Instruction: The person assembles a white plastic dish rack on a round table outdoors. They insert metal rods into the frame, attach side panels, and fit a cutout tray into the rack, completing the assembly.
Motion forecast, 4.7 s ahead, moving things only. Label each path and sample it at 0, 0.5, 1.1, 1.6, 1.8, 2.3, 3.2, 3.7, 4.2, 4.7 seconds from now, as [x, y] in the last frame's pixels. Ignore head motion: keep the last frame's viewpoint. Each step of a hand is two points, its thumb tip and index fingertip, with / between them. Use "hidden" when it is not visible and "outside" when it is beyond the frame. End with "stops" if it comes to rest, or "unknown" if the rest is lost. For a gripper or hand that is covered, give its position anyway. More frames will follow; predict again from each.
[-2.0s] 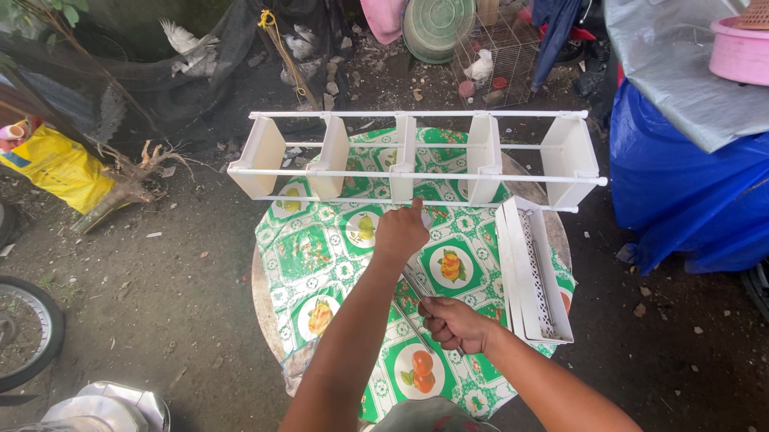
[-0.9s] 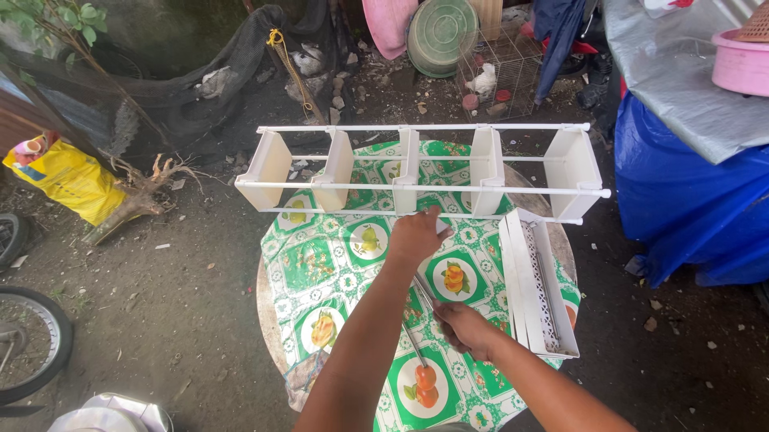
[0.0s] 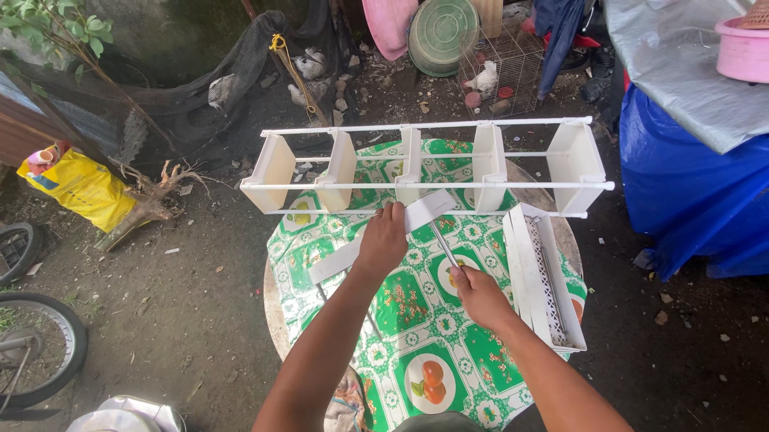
long white perforated plastic tray: [380, 238] [400, 230] [394, 236] [375, 250] [380, 246] [384, 245] [374, 270] [371, 276] [365, 288] [395, 264]
metal rod: [449, 254] [481, 265] [481, 234] [466, 279] [468, 268] [462, 284] [561, 230] [556, 265] hidden hidden
metal rod: [327, 302] [346, 317] [375, 338] [356, 332] [362, 344] [365, 327] [475, 325] [480, 327] [463, 339] [447, 278]
metal rod: [371, 323] [389, 297] [384, 304] [377, 301] [371, 308] [395, 300] [455, 296] [461, 300] [449, 337] [429, 336]
left hand: [396, 229]/[399, 214] [420, 267]/[413, 200] [422, 247]/[420, 176] [406, 276]/[414, 205] [407, 272]/[412, 204] [400, 268]/[404, 202] [349, 248]/[328, 219] [338, 249]/[321, 225] [327, 222]/[307, 228] [397, 242]/[387, 224]
right hand: [454, 268]/[456, 285] [487, 277]/[497, 282] [488, 244]/[504, 247] [477, 284]/[482, 297] [474, 283]/[484, 293] [475, 293]/[487, 315] [553, 254]/[545, 247] [558, 281]/[566, 276] [464, 350]/[458, 332] [453, 286]/[454, 285]

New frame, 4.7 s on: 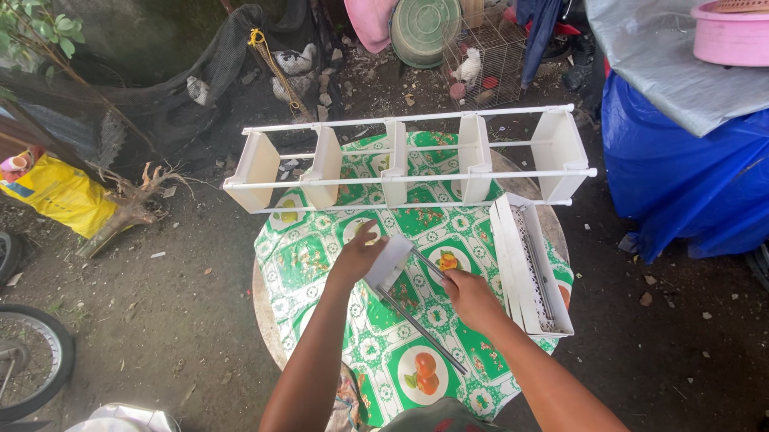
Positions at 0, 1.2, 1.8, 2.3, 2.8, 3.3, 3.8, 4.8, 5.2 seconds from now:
long white perforated plastic tray: [384, 260] [385, 239] [387, 235] [392, 240] [386, 245] [393, 244] [400, 242] [387, 243] [391, 244]
metal rod: [437, 272] [431, 269] [429, 253] [432, 266] [433, 276] [435, 268] [447, 288] [434, 278] [427, 272]
metal rod: [422, 330] [395, 308] [408, 305] [403, 316] [394, 315] [403, 317] [404, 322] [396, 317] [396, 323]
left hand: [386, 238]/[375, 221] [387, 230]/[379, 216] [391, 225]/[378, 214] [388, 235]/[384, 219] [381, 242]/[376, 221] [400, 236]/[389, 218] [399, 241]/[397, 219] [390, 236]/[379, 221] [390, 246]/[386, 224]
right hand: [443, 280]/[444, 278] [431, 269]/[426, 281] [436, 270]/[445, 272] [439, 274]/[434, 290] [442, 274]/[439, 292] [441, 281]/[447, 294] [457, 275]/[434, 293] [438, 269]/[430, 285] [430, 282]/[434, 298]

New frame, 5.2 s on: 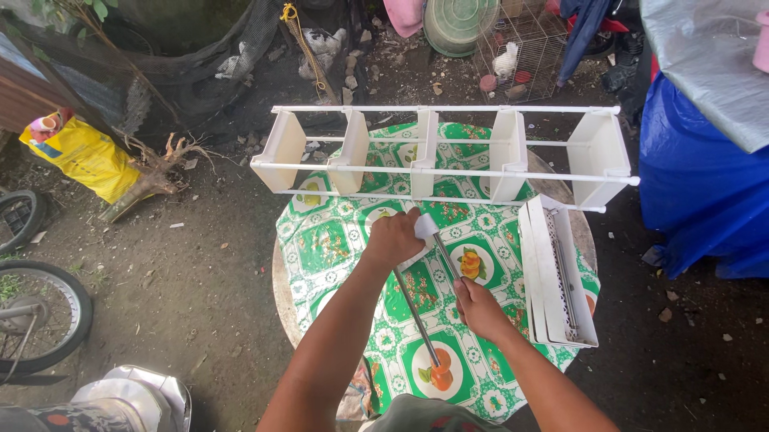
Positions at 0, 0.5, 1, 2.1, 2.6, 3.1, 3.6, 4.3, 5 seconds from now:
long white perforated plastic tray: [418, 238] [433, 229] [420, 224] [433, 223] [431, 226] [440, 226] [422, 207] [428, 218] [430, 212]
metal rod: [453, 269] [482, 278] [459, 260] [480, 268] [476, 279] [493, 267] [485, 230] [481, 261] [482, 250]
metal rod: [417, 317] [439, 309] [422, 302] [434, 290] [431, 307] [443, 289] [446, 263] [432, 284] [451, 286]
left hand: [416, 239]/[415, 216] [435, 232]/[428, 202] [420, 228]/[413, 207] [431, 226]/[425, 198] [433, 232]/[426, 207] [441, 232]/[430, 207] [427, 213]/[413, 200] [427, 226]/[420, 198] [431, 219]/[422, 194]
right hand: [455, 280]/[457, 296] [485, 280]/[470, 283] [462, 273]/[463, 287] [435, 293]/[438, 311] [432, 288]/[433, 309] [443, 292]/[449, 312] [449, 271]/[465, 277] [435, 286]/[443, 311] [452, 283]/[448, 302]

